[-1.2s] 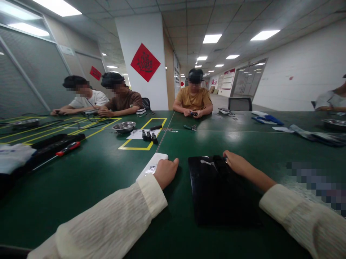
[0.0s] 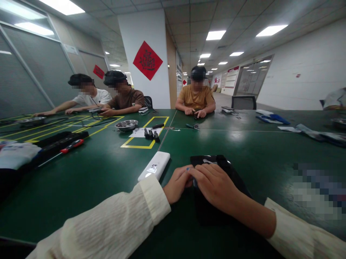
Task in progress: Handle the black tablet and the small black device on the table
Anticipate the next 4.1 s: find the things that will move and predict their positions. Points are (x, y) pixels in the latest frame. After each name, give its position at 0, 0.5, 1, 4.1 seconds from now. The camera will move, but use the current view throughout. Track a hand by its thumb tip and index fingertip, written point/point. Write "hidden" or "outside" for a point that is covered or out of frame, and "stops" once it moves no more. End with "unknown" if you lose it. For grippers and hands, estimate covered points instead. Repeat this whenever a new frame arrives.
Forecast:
black tablet-like panel: (216, 207) (216, 207) (219, 168) (210, 175)
small black device: (223, 160) (224, 161) (231, 159) hidden
left hand: (194, 169)/(190, 179) (187, 167)/(187, 173) (188, 164)/(189, 172) (194, 172)/(194, 165)
right hand: (200, 178)/(190, 170) (216, 165)/(213, 154) (237, 153)/(230, 145) (216, 175)/(215, 164)

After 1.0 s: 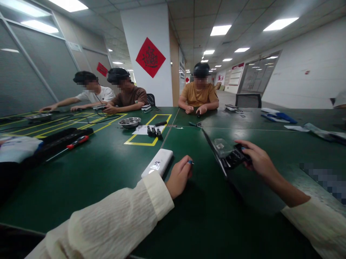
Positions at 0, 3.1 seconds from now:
black tablet-like panel: (223, 165) (214, 172)
left hand: (191, 162)/(192, 169) (197, 170)/(197, 162)
right hand: (241, 151)/(234, 143) (220, 173)/(218, 162)

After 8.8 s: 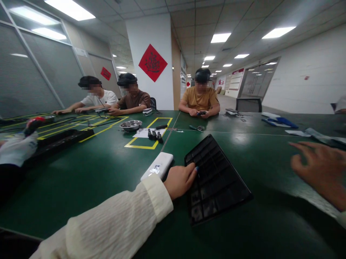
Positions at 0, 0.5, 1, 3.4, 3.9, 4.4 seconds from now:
black tablet-like panel: (215, 180) (214, 181) (215, 182) (197, 185) (197, 185) (198, 179)
small black device: hidden hidden hidden (215, 166) (207, 164) (202, 165)

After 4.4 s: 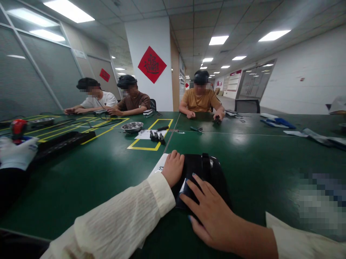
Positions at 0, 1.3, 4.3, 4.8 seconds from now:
black tablet-like panel: (203, 178) (233, 159) hidden hidden
small black device: (206, 165) (231, 146) hidden hidden
right hand: (191, 219)/(181, 196) (207, 168)/(206, 159) unknown

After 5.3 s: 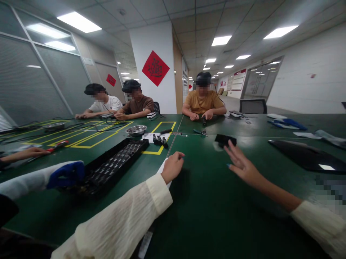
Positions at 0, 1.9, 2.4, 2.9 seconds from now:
black tablet-like panel: (308, 156) hidden hidden (294, 146)
small black device: (225, 141) (191, 178) stops
left hand: (182, 160)/(184, 157) (177, 154)/(177, 152) (178, 155)/(176, 152) (175, 154)/(172, 150)

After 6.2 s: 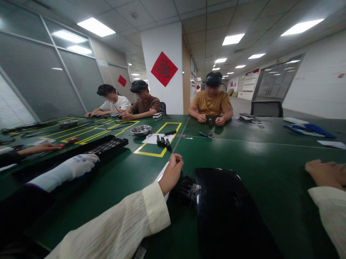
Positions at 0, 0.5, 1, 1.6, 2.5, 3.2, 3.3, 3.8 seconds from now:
black tablet-like panel: (230, 212) (230, 212) (230, 212) (230, 212) (230, 212) (230, 212) (230, 212) (237, 222)
small black device: (185, 191) (185, 191) (185, 191) (189, 199) (248, 191) (241, 192) (245, 187) (251, 188)
left hand: (182, 162)/(181, 158) (182, 162)/(181, 158) (182, 161)/(181, 158) (181, 160)/(181, 157) (186, 165)/(188, 165) stops

